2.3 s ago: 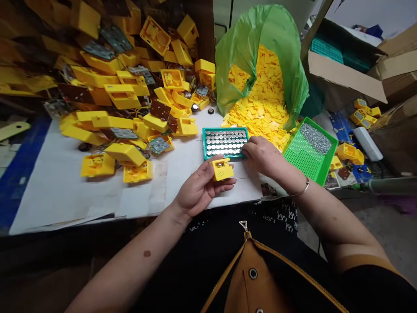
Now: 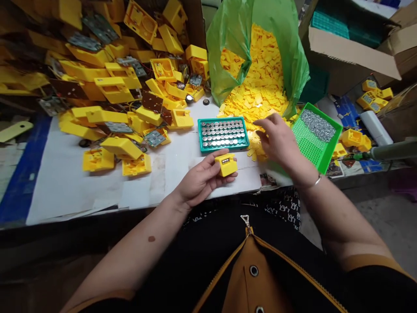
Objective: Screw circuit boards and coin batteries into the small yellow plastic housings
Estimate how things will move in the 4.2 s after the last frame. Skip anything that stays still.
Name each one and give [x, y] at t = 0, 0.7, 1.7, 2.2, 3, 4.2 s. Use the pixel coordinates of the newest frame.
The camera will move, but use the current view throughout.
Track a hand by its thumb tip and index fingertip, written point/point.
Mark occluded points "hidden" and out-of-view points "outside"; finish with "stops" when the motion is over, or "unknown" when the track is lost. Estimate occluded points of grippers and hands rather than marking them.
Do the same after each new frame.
small yellow plastic housing: [227, 164] [218, 168] [225, 172] [223, 169] [226, 178] [272, 184]
yellow battery cover: hidden hidden [236, 169] [235, 167] [227, 172] hidden
left hand: [225, 165]/[229, 154] [228, 166]/[226, 165] [222, 162]/[231, 164] [231, 178]/[228, 162] [236, 197]/[231, 172] [283, 181]/[275, 181]
right hand: [254, 137]/[249, 131] [258, 153]/[250, 150] [240, 169]/[235, 169] [239, 165]/[235, 163] [225, 176]/[226, 166] unknown

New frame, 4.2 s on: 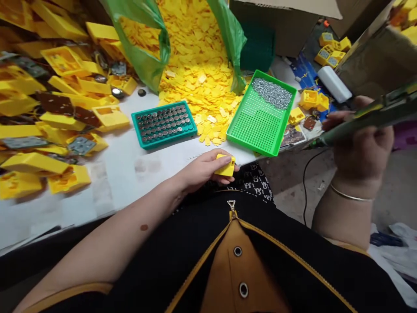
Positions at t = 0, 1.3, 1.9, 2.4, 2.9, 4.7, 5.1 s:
small yellow plastic housing: [225, 165] [228, 152] [227, 149] [229, 152] [229, 152] hidden hidden
electric screwdriver: hidden [332, 51] [326, 97] [321, 109] [316, 99] hidden hidden
left hand: [233, 159]/[230, 161] [236, 144]/[233, 150] [229, 139]/[233, 145] [234, 137]/[237, 145] [234, 142]/[236, 148] outside unknown

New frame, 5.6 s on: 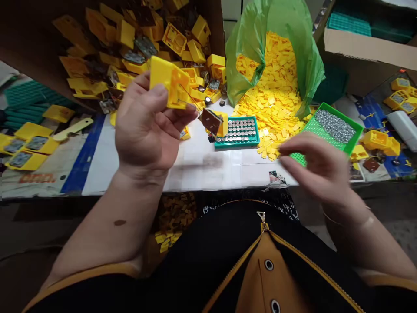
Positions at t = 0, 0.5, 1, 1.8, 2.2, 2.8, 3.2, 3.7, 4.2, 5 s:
small yellow plastic housing: [169, 84] [150, 119] [160, 126] [208, 188] [196, 176] [152, 137] [171, 141] [165, 146] [76, 132] [224, 172]
small yellow plastic housing: [221, 124] [192, 132] [190, 147] [212, 165] [223, 149] [263, 153] [257, 164] [256, 155] [196, 165] [183, 147]
small wired circuit board: [210, 120] [194, 113] [192, 136] [225, 181] [214, 175] [189, 144] [200, 152] [197, 154] [135, 140] [254, 169]
small wired circuit board: hidden hidden hidden hidden hidden [244, 160] [243, 165] [222, 156] [198, 146] [199, 134]
left hand: [162, 90]/[160, 73] [144, 121]/[147, 115] [154, 127]/[155, 122] [203, 197]/[216, 177] [200, 190]/[199, 166] [156, 139]/[158, 137] [170, 141]/[176, 140] [162, 145]/[169, 144] [111, 114]/[127, 111] [229, 178]/[226, 160]
right hand: [266, 163]/[263, 141] [183, 127]/[186, 118] [178, 137]/[193, 130] [224, 175]/[224, 168] [218, 159]/[215, 145] [257, 160]/[267, 149] [255, 166]/[251, 151] [219, 164]/[216, 161] [186, 129]/[178, 126] [250, 172]/[247, 172]

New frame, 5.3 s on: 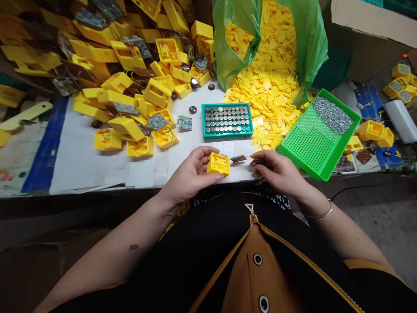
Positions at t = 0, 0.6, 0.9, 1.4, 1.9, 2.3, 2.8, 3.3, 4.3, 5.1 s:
small yellow plastic housing: [219, 164] [224, 170] [228, 171] [238, 167] [243, 162] [241, 171] [238, 167] [238, 162] [238, 164] [241, 167]
small wired circuit board: [238, 159] [233, 150] [235, 150] [236, 144] [253, 145] [262, 158] [255, 161] [245, 176] [243, 164] [241, 173]
left hand: [227, 174]/[217, 151] [232, 176]/[227, 163] [234, 175]/[233, 167] [242, 178]/[241, 161] [252, 175]/[248, 153] [253, 177]/[244, 161] [255, 172]/[245, 166] [239, 172]/[243, 153] [248, 173]/[248, 154] [244, 184]/[251, 157]
right hand: [257, 164]/[250, 158] [251, 175]/[251, 165] [255, 172]/[254, 169] [258, 162]/[257, 161] [249, 164]/[249, 166] [261, 169]/[258, 147] [258, 163]/[252, 152] [253, 174]/[241, 171] [249, 169]/[240, 158] [253, 175]/[237, 165]

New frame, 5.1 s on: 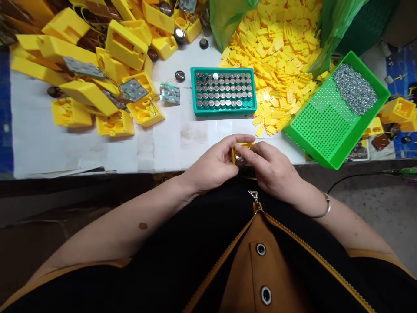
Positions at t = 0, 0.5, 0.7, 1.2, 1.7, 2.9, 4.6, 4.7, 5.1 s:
small yellow plastic housing: [241, 153] [242, 151] [243, 152] [240, 151] [237, 148] [235, 148] [285, 154] [287, 153] [287, 150]
small wired circuit board: [240, 160] [244, 164] [243, 164] [241, 166] [235, 161] [237, 161] [285, 154] [287, 153] [287, 150]
left hand: [243, 172]/[253, 141] [245, 171]/[253, 139] [242, 174]/[255, 142] [229, 177]/[251, 139] [237, 157]/[248, 137] [227, 165]/[245, 134] [288, 156]/[295, 147] [290, 155]/[296, 146] [293, 151]/[294, 147]
right hand: [254, 162]/[236, 150] [254, 167]/[241, 163] [250, 166]/[238, 162] [245, 172]/[235, 166] [241, 171]/[233, 165] [244, 163]/[237, 159] unknown

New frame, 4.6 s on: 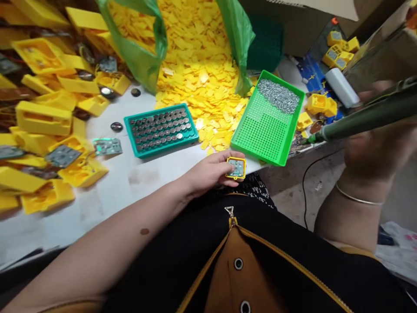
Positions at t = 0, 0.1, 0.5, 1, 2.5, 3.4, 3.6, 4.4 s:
electric screwdriver: hidden [379, 113] [350, 60] [323, 55] [295, 143] [295, 142] [295, 142] [294, 135]
left hand: [237, 170]/[244, 159] [240, 169]/[245, 158] [242, 164]/[245, 158] stops

